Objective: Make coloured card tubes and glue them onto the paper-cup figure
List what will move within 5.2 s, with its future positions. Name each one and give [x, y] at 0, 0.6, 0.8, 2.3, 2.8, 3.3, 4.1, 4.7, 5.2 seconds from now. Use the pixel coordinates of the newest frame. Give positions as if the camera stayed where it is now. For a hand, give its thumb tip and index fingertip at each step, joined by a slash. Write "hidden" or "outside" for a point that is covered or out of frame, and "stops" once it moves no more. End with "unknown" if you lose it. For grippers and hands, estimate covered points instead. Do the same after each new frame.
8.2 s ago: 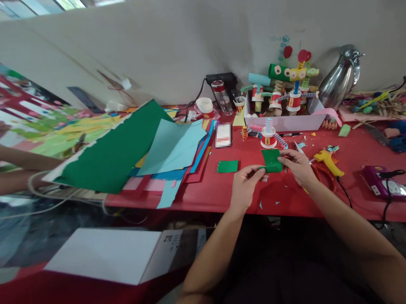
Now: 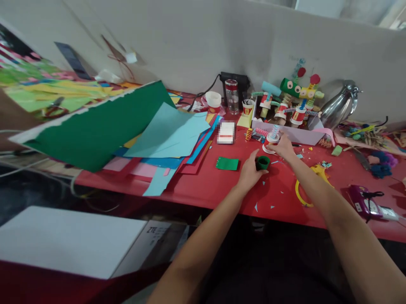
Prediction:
long green card piece (tube): [262, 163] [260, 167] [260, 167] [260, 167] [263, 161] [252, 154] stops
red paper-cup figure with spring arms: [271, 143] [266, 153] [266, 152] [265, 155] [276, 147] [275, 145] [266, 159] [296, 137] [282, 144]
left hand: [267, 172]/[260, 151] [215, 149]/[218, 154] [216, 150]/[218, 153] [221, 154]/[217, 155] [264, 167]/[263, 162] [251, 158]/[248, 152] [269, 164]/[258, 147] [288, 184]/[287, 177] [284, 149]/[279, 144]
right hand: [266, 147]/[277, 132] [263, 159]/[269, 140] [263, 158]/[269, 139] [261, 159]/[267, 136] [270, 147]/[281, 135] [283, 136]/[283, 139] unknown

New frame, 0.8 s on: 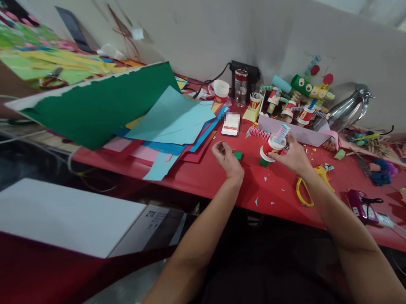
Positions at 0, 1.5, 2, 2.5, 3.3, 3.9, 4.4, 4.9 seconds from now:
long green card piece (tube): [265, 162] [265, 162] [267, 157] [257, 150] stops
red paper-cup figure with spring arms: [272, 149] [271, 151] [281, 145] [282, 142] [272, 155] [306, 136] [290, 142] [279, 141]
left hand: [221, 141]/[223, 144] [226, 146]/[222, 147] [267, 163]/[267, 158] [255, 154]/[253, 146] [274, 161]/[265, 142] [291, 182]/[291, 175] [291, 148]/[286, 141] [280, 145]/[277, 144]
right hand: [268, 154]/[276, 135] [266, 155]/[274, 133] [276, 144]/[287, 133] [290, 134]/[290, 137] unknown

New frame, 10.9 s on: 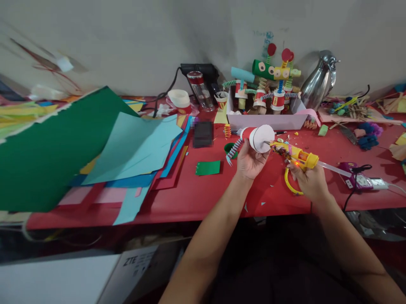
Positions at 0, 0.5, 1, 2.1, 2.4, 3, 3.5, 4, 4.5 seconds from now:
yellow hot glue gun: [298, 155] [299, 152] [299, 151] [293, 153] [295, 157] [295, 145] [301, 149] [297, 156] [299, 143]
right hand: [287, 160]/[285, 170] [287, 157]/[289, 171] [288, 158]/[293, 174] [279, 161]/[281, 168] [283, 164]/[284, 171] [284, 153]/[286, 166] [291, 155]/[295, 169] [286, 162]/[289, 172] [289, 151]/[293, 166]

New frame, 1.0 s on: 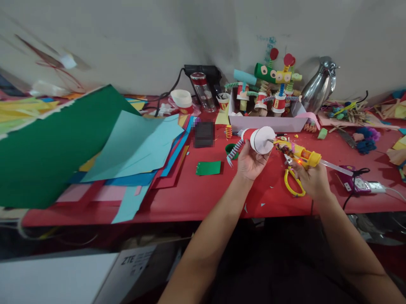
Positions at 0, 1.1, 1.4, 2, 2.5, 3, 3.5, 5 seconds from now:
right hand: [289, 159]/[294, 176] [280, 162]/[281, 169] [284, 166]/[284, 172] [285, 155]/[287, 167] [292, 157]/[295, 171] [287, 163]/[290, 173] [290, 152]/[294, 168] [289, 156]/[294, 170]

